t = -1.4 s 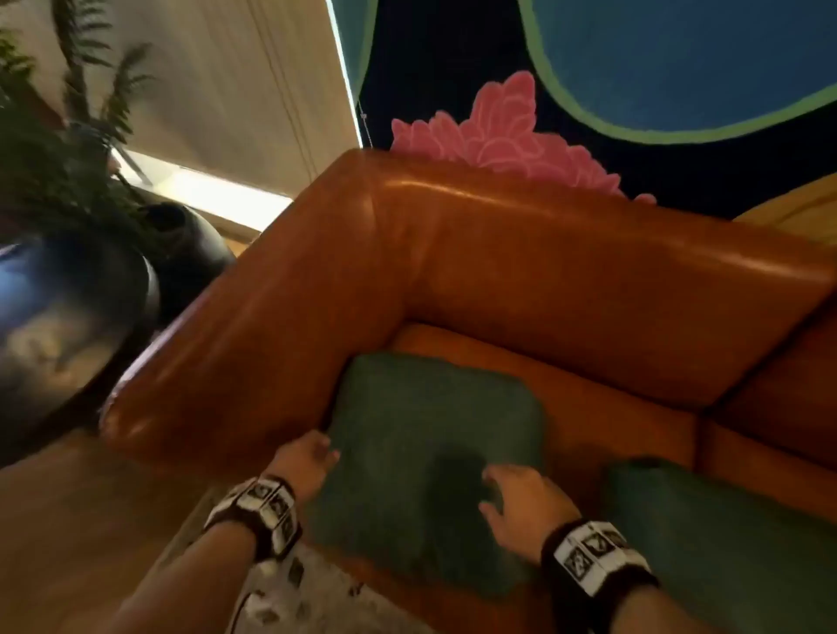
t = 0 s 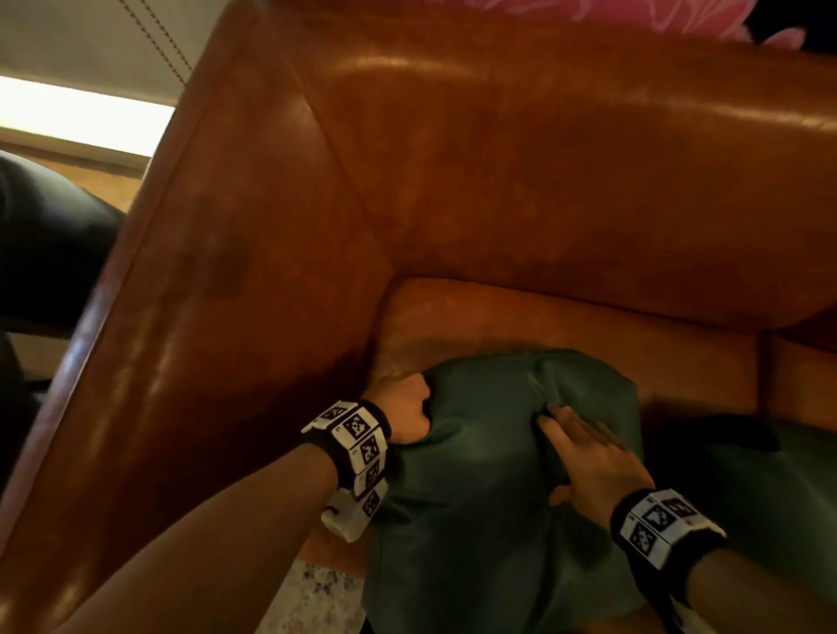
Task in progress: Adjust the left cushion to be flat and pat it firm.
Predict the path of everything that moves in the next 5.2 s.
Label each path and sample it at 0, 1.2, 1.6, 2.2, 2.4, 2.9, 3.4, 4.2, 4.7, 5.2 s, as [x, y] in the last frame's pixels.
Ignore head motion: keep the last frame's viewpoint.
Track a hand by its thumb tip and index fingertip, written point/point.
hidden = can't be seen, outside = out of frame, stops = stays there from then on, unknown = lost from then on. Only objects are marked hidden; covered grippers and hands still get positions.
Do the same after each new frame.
green square cushion: [497, 497] [497, 479] [496, 491] [506, 493] [505, 497] [513, 498] [518, 520] [502, 490] [517, 474] [539, 471]
left hand: [418, 412]/[418, 406] [398, 364]/[412, 370] [394, 396]/[385, 377] [368, 354]/[374, 342] [366, 333]/[363, 318] [403, 362]/[385, 354] [436, 362]/[425, 332] [373, 334]/[372, 342] [607, 404]/[579, 350] [621, 356]/[618, 356]
right hand: [545, 491]/[534, 407] [612, 365]/[595, 368] [603, 391]/[586, 392] [621, 409]/[609, 391] [617, 400]/[621, 395] [651, 408]/[624, 388] [434, 342]/[433, 333] [536, 324]/[530, 321] [637, 366]/[638, 378] [627, 354]/[624, 353]

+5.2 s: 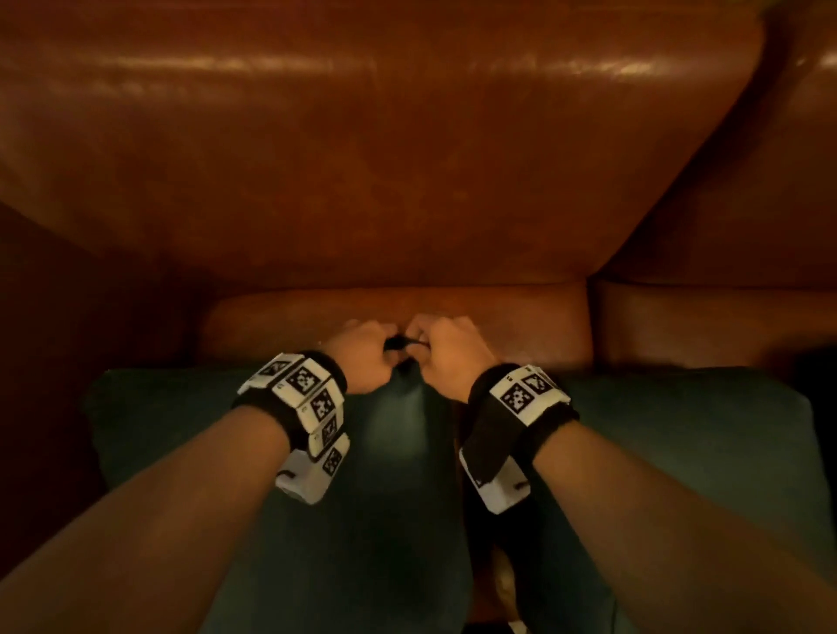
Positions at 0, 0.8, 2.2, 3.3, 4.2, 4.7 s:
green square cushion: [294, 510] [300, 505] [292, 508] [278, 499] [279, 536] [313, 474]
left hand: [401, 350]/[403, 350] [396, 333]/[408, 336] outside outside/[174, 618] [241, 582]/[209, 510] [322, 535]/[310, 453]
right hand: [409, 345]/[407, 345] [424, 392]/[438, 374] [298, 606]/[274, 549] [284, 623]/[257, 559] [502, 626]/[494, 620] [453, 557]/[454, 543]

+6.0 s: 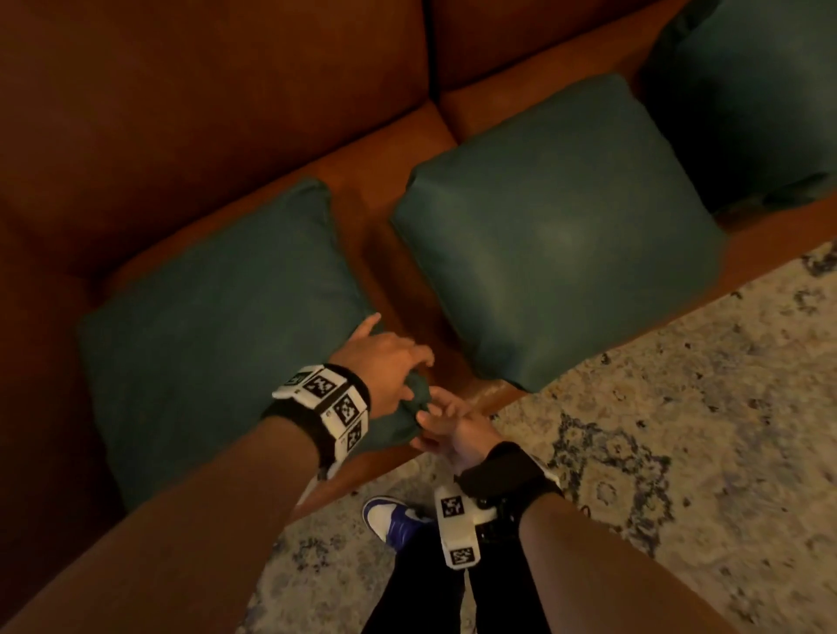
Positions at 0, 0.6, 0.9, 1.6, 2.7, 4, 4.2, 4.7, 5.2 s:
green square cushion: [235, 350] [249, 339] [273, 349] [256, 391] [256, 391] [289, 378] [280, 381] [257, 376] [291, 375]
left hand: [414, 387]/[430, 362] [430, 351]/[422, 351] [239, 354]/[200, 336] [186, 407]/[152, 377] [155, 395]/[129, 382] [164, 351]/[160, 340] [182, 319]/[182, 300] [282, 351]/[266, 321] [293, 349]/[266, 313]
right hand: [409, 412]/[413, 395] [419, 384]/[440, 395] [440, 393]/[463, 398] [293, 387]/[279, 316] [225, 379]/[228, 307] [241, 312]/[245, 273] [233, 290]/[244, 251] [223, 329]/[214, 282] [268, 313]/[263, 260]

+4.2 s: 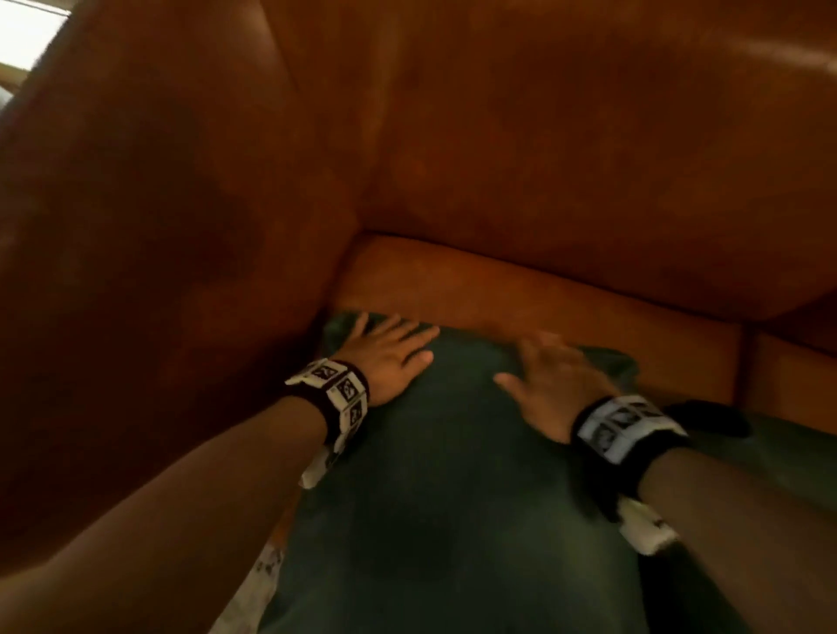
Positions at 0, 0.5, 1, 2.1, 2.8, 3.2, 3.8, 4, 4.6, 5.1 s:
green square cushion: [464, 484] [482, 495] [496, 507] [479, 504] [466, 447] [464, 446] [472, 454] [476, 446] [463, 426] [465, 418]
left hand: [426, 348]/[428, 322] [522, 494]/[502, 426] [508, 477]/[498, 409] [466, 632]/[498, 539] [397, 426]/[365, 356] [328, 508]/[311, 434] [338, 520]/[353, 550] [371, 426]/[399, 417] [307, 259]/[335, 273] [352, 237]/[317, 255]
right hand: [498, 373]/[519, 336] [471, 408]/[485, 350] [519, 430]/[543, 372] [603, 622]/[627, 599] [537, 489]/[600, 444] [583, 582]/[616, 515] [541, 556]/[527, 560] [585, 441]/[540, 424] [644, 303]/[615, 310] [633, 287]/[645, 319]

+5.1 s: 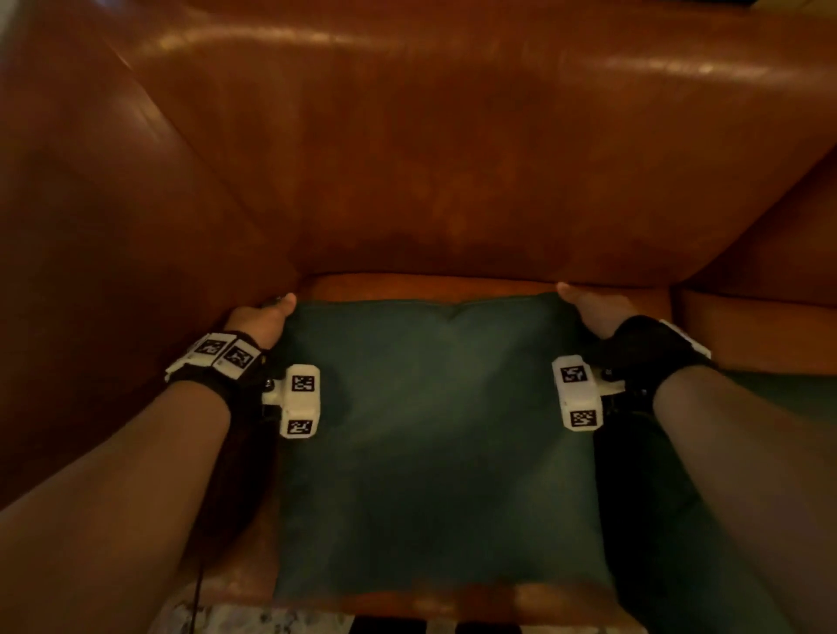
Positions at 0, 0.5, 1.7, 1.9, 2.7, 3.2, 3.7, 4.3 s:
green square cushion: [438, 438] [453, 407] [429, 465] [434, 465] [436, 471] [450, 465] [452, 458] [439, 463]
left hand: [293, 290]/[264, 312] [220, 548]/[209, 532] [324, 336]/[308, 320] [426, 408]/[428, 360] [300, 564]/[276, 542] [327, 485]/[290, 454] [393, 430]/[381, 390] [393, 433]/[381, 389]
right hand: [560, 283]/[579, 307] [696, 514]/[721, 483] [438, 484]/[474, 451] [433, 455]/[442, 363] [406, 445]/[420, 365] [486, 389]/[502, 339] [514, 339]/[533, 313] [564, 392]/[587, 371]

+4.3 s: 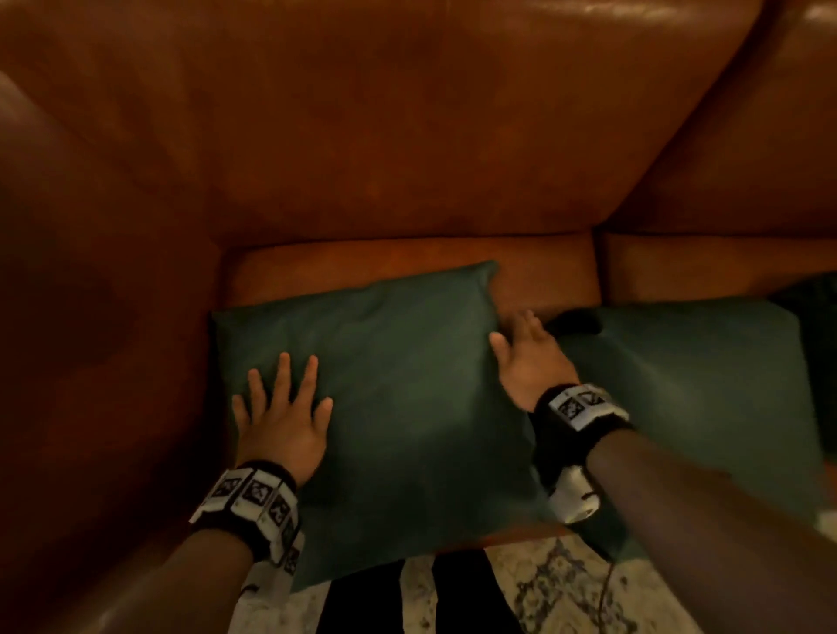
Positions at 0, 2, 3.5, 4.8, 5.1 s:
green square cushion: [379, 418] [385, 408] [388, 422] [332, 193] [339, 203]
left hand: [331, 396]/[316, 356] [331, 571]/[317, 558] [236, 292]/[215, 331] [319, 87]/[317, 38] [158, 70]/[168, 68]
right hand: [489, 338]/[512, 316] [520, 598]/[512, 553] [465, 247]/[495, 282] [334, 87]/[348, 63] [429, 88]/[456, 87]

